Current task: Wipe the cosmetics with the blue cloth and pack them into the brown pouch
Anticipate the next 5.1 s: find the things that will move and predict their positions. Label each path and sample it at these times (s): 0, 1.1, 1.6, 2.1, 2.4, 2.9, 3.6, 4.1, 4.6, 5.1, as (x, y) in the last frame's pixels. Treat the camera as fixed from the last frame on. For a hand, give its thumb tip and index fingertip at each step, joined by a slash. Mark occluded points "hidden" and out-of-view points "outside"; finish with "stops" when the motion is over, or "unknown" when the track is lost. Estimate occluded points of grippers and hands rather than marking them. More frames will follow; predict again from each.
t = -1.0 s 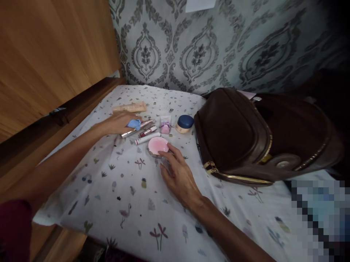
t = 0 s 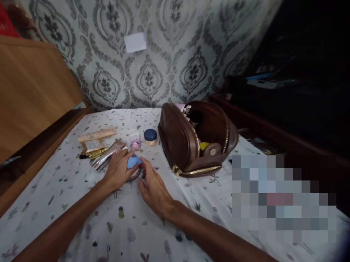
blue cloth: (133, 162) (136, 148) (146, 163) (127, 140) (114, 158) (101, 194) (103, 164) (80, 158) (89, 155) (95, 152)
pink and white cream tube: (135, 142) (142, 137) (140, 147) (138, 160) (134, 160) (125, 176) (143, 156) (140, 158) (140, 157) (146, 155)
square gold compact with black circle: (94, 145) (94, 145) (94, 145) (94, 145) (94, 145) (94, 145) (94, 145) (94, 145) (104, 137) (113, 136)
left hand: (139, 162)/(136, 160) (136, 148)/(139, 141) (152, 161)/(149, 149) (136, 132)/(131, 136) (114, 137)/(118, 137) (89, 167)/(111, 153) (103, 172)/(106, 153) (81, 152)/(83, 150) (91, 156)/(94, 149) (98, 155)/(104, 145)
right hand: (141, 180)/(139, 157) (145, 162)/(144, 153) (149, 157)/(142, 154) (147, 166)/(141, 154) (148, 162)/(143, 161) (140, 170)/(135, 180) (147, 160)/(150, 157) (140, 164)/(146, 157) (142, 165)/(147, 155) (147, 162)/(149, 154)

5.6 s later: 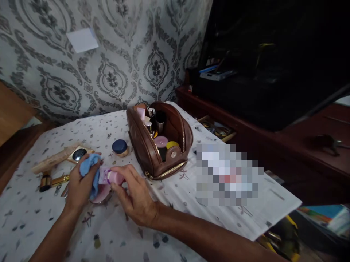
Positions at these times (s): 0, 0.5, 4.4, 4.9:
blue cloth: (91, 169) (101, 180) hidden (43, 184)
pink and white cream tube: (110, 176) (140, 149) (165, 126) (165, 126)
left hand: (101, 159)/(99, 158) (111, 169)/(110, 172) unknown
right hand: (113, 185)/(108, 171) (158, 156)/(148, 130) (99, 191)/(94, 194) (100, 188)/(95, 189)

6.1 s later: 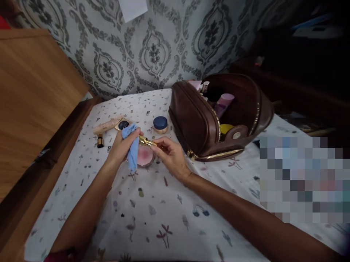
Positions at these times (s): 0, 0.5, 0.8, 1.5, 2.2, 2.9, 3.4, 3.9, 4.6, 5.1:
blue cloth: (133, 143) (133, 148) (135, 147) (142, 148) (126, 146) (147, 161) (151, 157) (155, 158) (158, 160) (103, 127)
shiny gold cosmetic tube: (147, 142) (146, 145) (145, 142) (145, 130) (154, 132) (179, 143) (271, 67) (217, 104) (215, 104) hidden
left hand: (141, 128)/(141, 135) (144, 130)/(142, 137) (143, 130)/(142, 138) (152, 140)/(153, 136) (139, 132)/(142, 121) (162, 143)/(153, 137) (168, 146)/(160, 143) (170, 150)/(166, 151) (173, 153)/(167, 153) (117, 115)/(114, 116)
right hand: (150, 147)/(151, 145) (151, 149)/(149, 150) (151, 144)/(154, 144) (149, 141)/(150, 152) (158, 135)/(153, 123) (187, 150)/(185, 139) (261, 70)/(262, 65) (223, 99)/(219, 100) (225, 99)/(220, 103) (197, 102)/(219, 118)

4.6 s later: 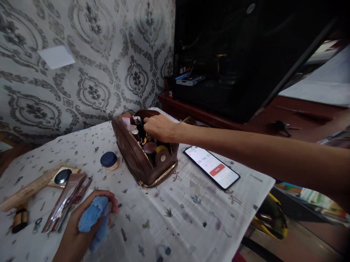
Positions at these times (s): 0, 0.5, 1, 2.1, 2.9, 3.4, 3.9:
blue cloth: (96, 217) outside (12, 231) (63, 209) (63, 219) (73, 214) hidden
shiny gold cosmetic tube: (145, 134) hidden hidden (136, 144) stops
dark brown and gold cosmetic stick: (20, 219) hidden hidden (91, 188) (104, 195) (108, 199) (101, 193)
left hand: (111, 200)/(111, 198) (16, 187)/(18, 186) (28, 209)/(18, 215) (80, 203)/(80, 187) (80, 190)/(84, 199) (85, 195)/(90, 189) unknown
right hand: (150, 129)/(149, 131) (109, 152)/(132, 159) (81, 223)/(81, 231) (80, 215)/(86, 205) (99, 203)/(103, 191) (97, 198)/(100, 204) (92, 210)/(104, 193)

